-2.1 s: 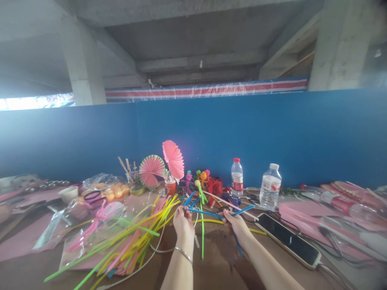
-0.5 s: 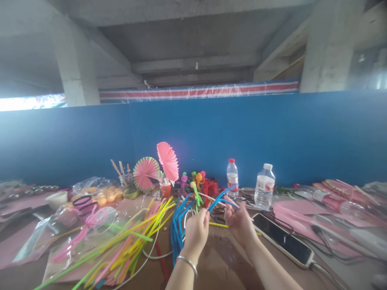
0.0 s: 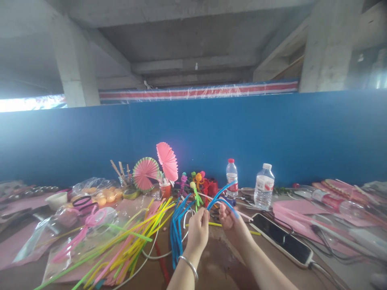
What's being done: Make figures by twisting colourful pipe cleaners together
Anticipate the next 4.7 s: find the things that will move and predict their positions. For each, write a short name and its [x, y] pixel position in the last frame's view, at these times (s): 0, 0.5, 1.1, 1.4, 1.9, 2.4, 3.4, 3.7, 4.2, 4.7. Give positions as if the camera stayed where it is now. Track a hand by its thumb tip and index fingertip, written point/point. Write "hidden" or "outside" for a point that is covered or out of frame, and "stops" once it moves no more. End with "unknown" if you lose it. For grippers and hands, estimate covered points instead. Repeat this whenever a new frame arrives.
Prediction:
blue pipe cleaner figure: [214, 201] [214, 204] [222, 215] [222, 213] [213, 200] [221, 214] [214, 201] [212, 203] [212, 220] [215, 218]
left hand: [208, 210]/[210, 222] [209, 210]/[210, 223] [217, 222]/[219, 229] [213, 221]/[214, 227] [202, 211]/[204, 221] [212, 216]/[216, 231] [204, 214]/[206, 223] [204, 214]/[206, 224] [209, 220]/[211, 228] [208, 218]/[211, 225]
right hand: [233, 207]/[225, 201] [221, 215]/[219, 204] [224, 210]/[222, 211] [234, 203]/[232, 205] [246, 200]/[239, 201] [218, 215]/[216, 214] [243, 203]/[245, 199] [222, 220]/[217, 206] [213, 226]/[213, 224] [224, 218]/[221, 221]

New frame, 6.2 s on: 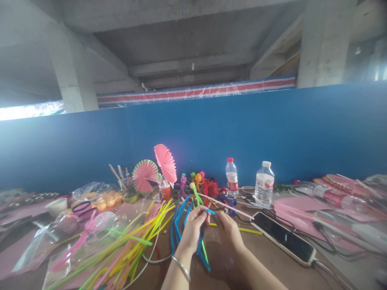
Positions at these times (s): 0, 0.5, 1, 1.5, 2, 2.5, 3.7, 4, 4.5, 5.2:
blue pipe cleaner figure: [209, 212] [210, 211] [213, 214] [212, 216] [212, 216] [212, 217] [213, 214] [212, 215] [216, 215] [197, 209]
left hand: [207, 212]/[210, 214] [211, 212]/[211, 211] [213, 216]/[212, 213] [214, 218]/[212, 213] [213, 218]/[214, 213] [215, 219]/[213, 216] [212, 213]/[210, 218] [214, 214]/[216, 218] [213, 220]/[216, 224] [199, 211]/[200, 217]
right hand: [217, 217]/[211, 218] [216, 216]/[212, 212] [216, 216]/[212, 211] [217, 216]/[214, 213] [217, 214]/[213, 213] [216, 219]/[214, 213] [213, 216]/[211, 212] [215, 213]/[216, 215] [224, 208]/[223, 208] [207, 211]/[203, 209]

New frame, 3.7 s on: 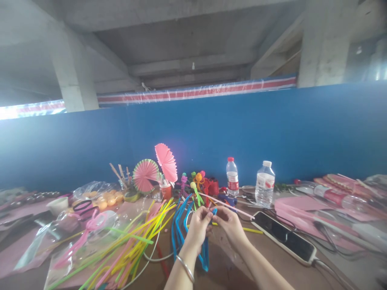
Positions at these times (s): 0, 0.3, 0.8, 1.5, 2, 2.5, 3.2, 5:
blue pipe cleaner figure: [213, 213] [213, 214] [217, 214] [198, 208] [192, 198] [199, 183] [193, 182] [180, 169]
left hand: [213, 212]/[211, 217] [214, 213]/[216, 217] [213, 219]/[217, 223] [199, 210]/[200, 216] [195, 207]/[196, 210] [200, 185]/[202, 193] [189, 182]/[190, 190] [180, 170]/[182, 180]
right hand: [214, 215]/[211, 211] [216, 212]/[216, 214] [225, 207]/[223, 207] [208, 210]/[204, 208] [191, 189]/[191, 195] [201, 176]/[204, 183] [200, 178]/[197, 182] unknown

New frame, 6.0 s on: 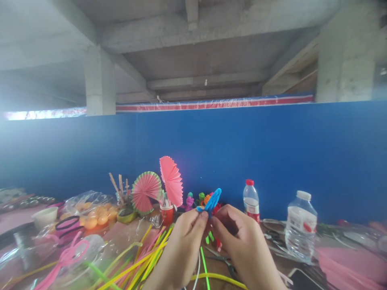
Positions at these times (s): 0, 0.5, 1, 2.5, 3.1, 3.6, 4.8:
blue pipe cleaner figure: [209, 206] [210, 213] [221, 238] [211, 215] stops
left hand: [205, 213]/[209, 226] [202, 211]/[213, 237] [215, 238]/[209, 263] [211, 214]/[212, 212] [203, 214]/[210, 207] [208, 214]/[212, 211] unknown
right hand: [212, 217]/[215, 230] [215, 220]/[213, 226] [224, 222]/[219, 230] [218, 211]/[213, 214] [217, 215]/[215, 223] [214, 215]/[208, 213] [220, 213]/[220, 219]

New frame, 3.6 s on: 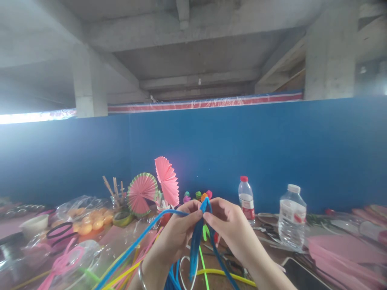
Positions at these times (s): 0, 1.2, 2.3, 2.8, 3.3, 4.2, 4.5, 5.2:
right hand: [209, 212]/[204, 211] [215, 210]/[215, 216] [218, 203]/[216, 204] [223, 208]/[220, 212] [219, 205]/[215, 205] [208, 209]/[208, 213] [208, 210]/[208, 217] [206, 211]/[204, 215]

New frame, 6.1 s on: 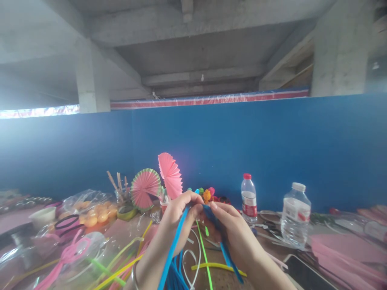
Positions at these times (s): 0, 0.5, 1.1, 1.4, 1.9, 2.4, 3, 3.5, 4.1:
left hand: [205, 204]/[205, 210] [206, 207]/[206, 213] [203, 200]/[204, 200] [204, 203]/[209, 200] [203, 201]/[206, 197] [204, 200]/[206, 201] [209, 205]/[210, 201] [199, 199]/[199, 198] [197, 197]/[197, 199]
right hand: [210, 201]/[204, 217] [208, 209]/[208, 224] [213, 206]/[215, 212] [211, 204]/[212, 210] [209, 205]/[208, 212] [208, 206]/[208, 211] [208, 204]/[205, 211] [209, 203]/[202, 202] [199, 210]/[200, 227]

